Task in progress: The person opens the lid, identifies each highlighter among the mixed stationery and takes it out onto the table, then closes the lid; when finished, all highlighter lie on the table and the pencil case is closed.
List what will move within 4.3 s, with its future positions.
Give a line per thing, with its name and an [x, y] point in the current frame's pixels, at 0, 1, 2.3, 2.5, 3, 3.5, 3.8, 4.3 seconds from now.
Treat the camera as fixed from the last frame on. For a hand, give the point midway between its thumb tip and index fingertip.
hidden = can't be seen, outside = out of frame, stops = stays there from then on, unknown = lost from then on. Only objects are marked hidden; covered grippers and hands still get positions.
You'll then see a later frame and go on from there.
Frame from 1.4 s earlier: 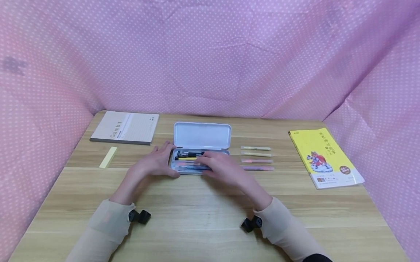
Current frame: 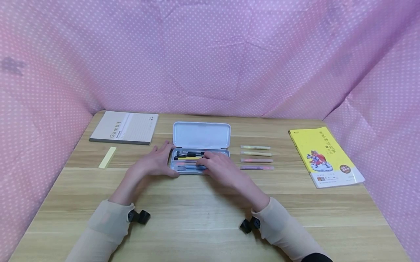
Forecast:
light blue highlighter: [194, 167] [194, 168] [254, 174] stops
right hand: [197, 170] [199, 169] [264, 175] stops

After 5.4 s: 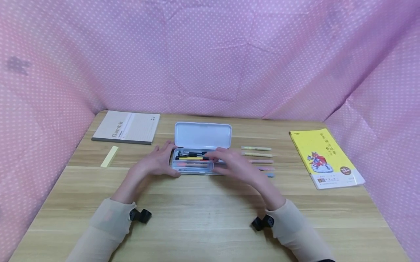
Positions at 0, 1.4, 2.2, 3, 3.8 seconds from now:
gray-blue highlighter: [194, 170] [193, 170] [193, 169] [215, 169] [257, 176]
right hand: [207, 165] [194, 171] [195, 171] [219, 169] [263, 179]

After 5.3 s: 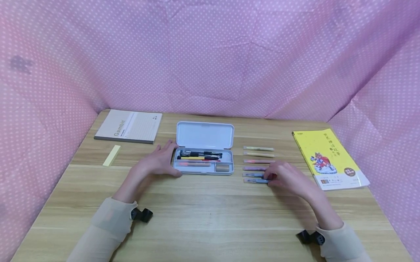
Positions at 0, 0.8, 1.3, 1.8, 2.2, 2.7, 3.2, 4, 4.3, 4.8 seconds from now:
coral pink highlighter: [195, 164] [195, 164] [195, 164] [195, 164] [195, 164] [195, 164] [194, 167] [195, 169] [195, 169] [207, 167]
right hand: [266, 184] [266, 185] [263, 180] [226, 166] [196, 165] [195, 168] [196, 171] [198, 171] [197, 170] [209, 167]

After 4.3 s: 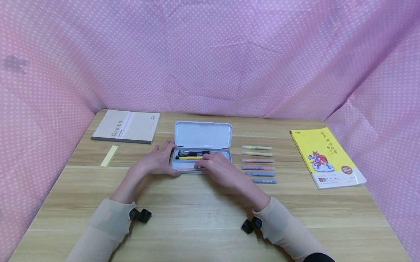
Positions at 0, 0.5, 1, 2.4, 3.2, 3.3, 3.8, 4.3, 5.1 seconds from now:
coral pink highlighter: [194, 169] [205, 166] [247, 173] [258, 186] stops
right hand: [196, 170] [208, 167] [252, 175] [266, 190] [260, 175] [257, 167] [238, 132] [231, 126] [228, 127]

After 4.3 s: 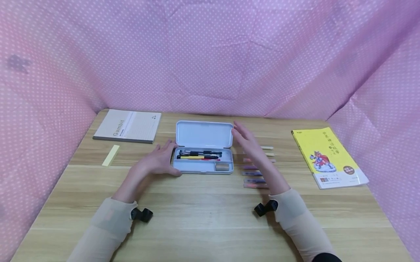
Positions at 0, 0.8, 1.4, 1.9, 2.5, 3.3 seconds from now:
left hand: [177, 160] [177, 159] [178, 159] [176, 157] [195, 161] [196, 162]
right hand: [233, 125] [230, 127] [227, 132] [212, 146] [205, 164] [205, 166]

